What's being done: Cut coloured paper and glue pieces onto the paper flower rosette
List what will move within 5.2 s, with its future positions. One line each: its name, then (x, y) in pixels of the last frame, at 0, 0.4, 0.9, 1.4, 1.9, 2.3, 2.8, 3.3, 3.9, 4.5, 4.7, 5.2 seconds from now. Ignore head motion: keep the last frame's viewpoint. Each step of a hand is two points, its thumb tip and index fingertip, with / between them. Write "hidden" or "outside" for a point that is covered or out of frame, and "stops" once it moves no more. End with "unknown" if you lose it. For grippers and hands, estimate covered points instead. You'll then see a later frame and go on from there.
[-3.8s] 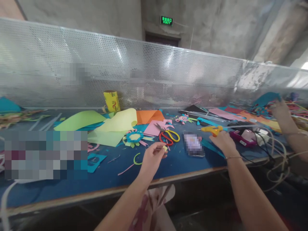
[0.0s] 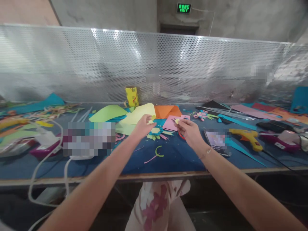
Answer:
blue and yellow paper rosette: (154, 130) (155, 130) (153, 125) (155, 122) stops
small pale yellow paper piece: (177, 121) (173, 121) (168, 122) (167, 121) (168, 121) (167, 123) (168, 123) hidden hidden hidden hidden hidden
left hand: (158, 125)/(153, 119) (159, 135)/(157, 128) (156, 122)/(153, 119) (157, 120)/(153, 113) (159, 121)/(154, 113) (159, 121)/(154, 113) (158, 122)/(153, 112) (156, 120)/(151, 112) (158, 122)/(152, 114) stops
right hand: (178, 122)/(179, 122) (169, 122)/(172, 123) (168, 122)/(170, 122) (167, 123)/(169, 123) (166, 124)/(168, 124) (166, 125)/(167, 123) (167, 125)/(168, 122) (172, 122)/(172, 122) (166, 125)/(166, 125) (166, 125)/(168, 124) (166, 125)/(168, 125) (168, 123)/(169, 124)

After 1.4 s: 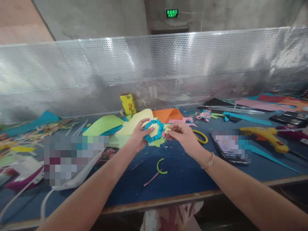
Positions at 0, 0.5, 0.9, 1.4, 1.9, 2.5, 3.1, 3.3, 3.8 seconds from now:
right hand: (168, 131)/(170, 130) (166, 132)/(169, 131) (166, 134)/(168, 131) (167, 133)/(169, 129) (173, 128)/(173, 129) (166, 134)/(166, 134) (167, 133)/(169, 132) (166, 133)/(169, 133) (168, 131)/(170, 132)

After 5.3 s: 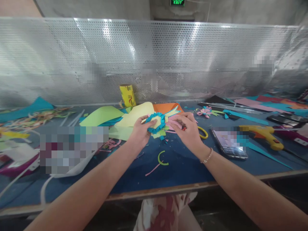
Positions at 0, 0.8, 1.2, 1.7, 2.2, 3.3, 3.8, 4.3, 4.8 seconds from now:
blue and yellow paper rosette: (156, 123) (158, 123) (160, 124) (159, 126) (166, 144) (168, 137) (165, 140) (166, 136) (166, 131)
left hand: (157, 120)/(149, 116) (159, 121)/(152, 116) (160, 123)/(153, 117) (158, 123)/(151, 116) (167, 139)/(166, 127) (163, 127)/(164, 125) (165, 130)/(165, 125) (165, 128)/(164, 125) (166, 129)/(166, 122)
right hand: (172, 125)/(172, 122) (173, 125)/(168, 120) (173, 124)/(168, 118) (171, 126)/(167, 120) (173, 125)/(172, 126) (173, 129)/(173, 123) (171, 132)/(171, 127) (170, 131)/(171, 127) (173, 128)/(173, 125)

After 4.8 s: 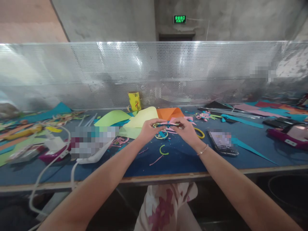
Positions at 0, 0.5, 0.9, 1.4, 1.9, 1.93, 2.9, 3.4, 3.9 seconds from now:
blue and yellow paper rosette: (165, 126) (165, 125) (164, 126) (163, 130) (162, 132) (162, 132) (164, 137) stops
red and yellow scissors: (199, 133) (199, 133) (199, 133) (199, 133) (199, 133) (199, 133) (199, 133) (199, 133) (188, 132)
left hand: (166, 127)/(166, 122) (166, 127)/(166, 124) (166, 127)/(165, 125) (165, 125)/(163, 123) (160, 124)/(159, 126) (160, 125)/(159, 126) (162, 130)/(165, 125) (168, 138)/(168, 129) (148, 129)/(150, 121)
right hand: (172, 127)/(172, 125) (172, 127)/(171, 124) (171, 128)/(171, 125) (167, 126)/(168, 126) (166, 127)/(168, 127) (166, 127)/(168, 127) (168, 131)/(170, 127) (169, 137)/(166, 130) (185, 131)/(188, 125)

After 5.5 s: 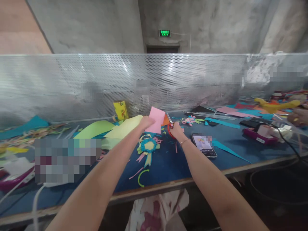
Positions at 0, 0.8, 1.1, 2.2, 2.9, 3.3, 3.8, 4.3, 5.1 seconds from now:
red and yellow scissors: (171, 126) (146, 135) (148, 135) (148, 136) (146, 138) (148, 138) (147, 138) (153, 135) (154, 140)
pink paper sheet: (155, 120) (139, 119) (140, 121) (140, 121) (143, 123) (143, 123) (144, 125) (133, 118) (137, 126)
left hand: (155, 121)/(154, 121) (143, 122)/(142, 120) (146, 123)/(145, 121) (147, 123)/(146, 120) (149, 125)/(148, 122) (149, 125)/(148, 122) (149, 124)/(150, 123) (136, 120)/(136, 119) (139, 129)/(140, 128)
right hand: (171, 129)/(172, 126) (153, 132)/(155, 131) (154, 130)/(157, 131) (153, 129)/(157, 132) (155, 126)/(157, 133) (156, 125)/(158, 132) (155, 126)/(158, 132) (162, 127)/(163, 132) (161, 136)/(161, 137)

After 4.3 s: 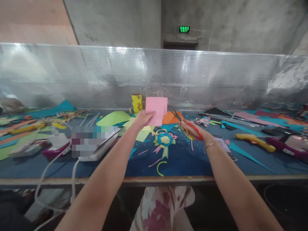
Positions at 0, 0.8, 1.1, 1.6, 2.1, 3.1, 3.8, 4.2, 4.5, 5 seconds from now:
red and yellow scissors: (187, 127) (187, 131) (186, 131) (186, 129) (182, 140) (183, 127) (180, 130) (179, 131) stops
pink paper sheet: (156, 110) (159, 118) (159, 119) (153, 114) (145, 126) (142, 128) stops
small pink paper strip: hidden (167, 125) (167, 125) (167, 125) (170, 126) (176, 129) (162, 113) stops
left hand: (156, 113)/(155, 112) (158, 122)/(158, 121) (158, 122)/(159, 121) (153, 117)/(153, 116) (145, 122)/(138, 116) (177, 134)/(175, 135) (166, 117)/(165, 118) stops
right hand: (182, 123)/(182, 127) (179, 132)/(179, 132) (180, 132)/(179, 132) (181, 132)/(180, 131) (174, 142)/(177, 138) (173, 130)/(176, 123) unknown

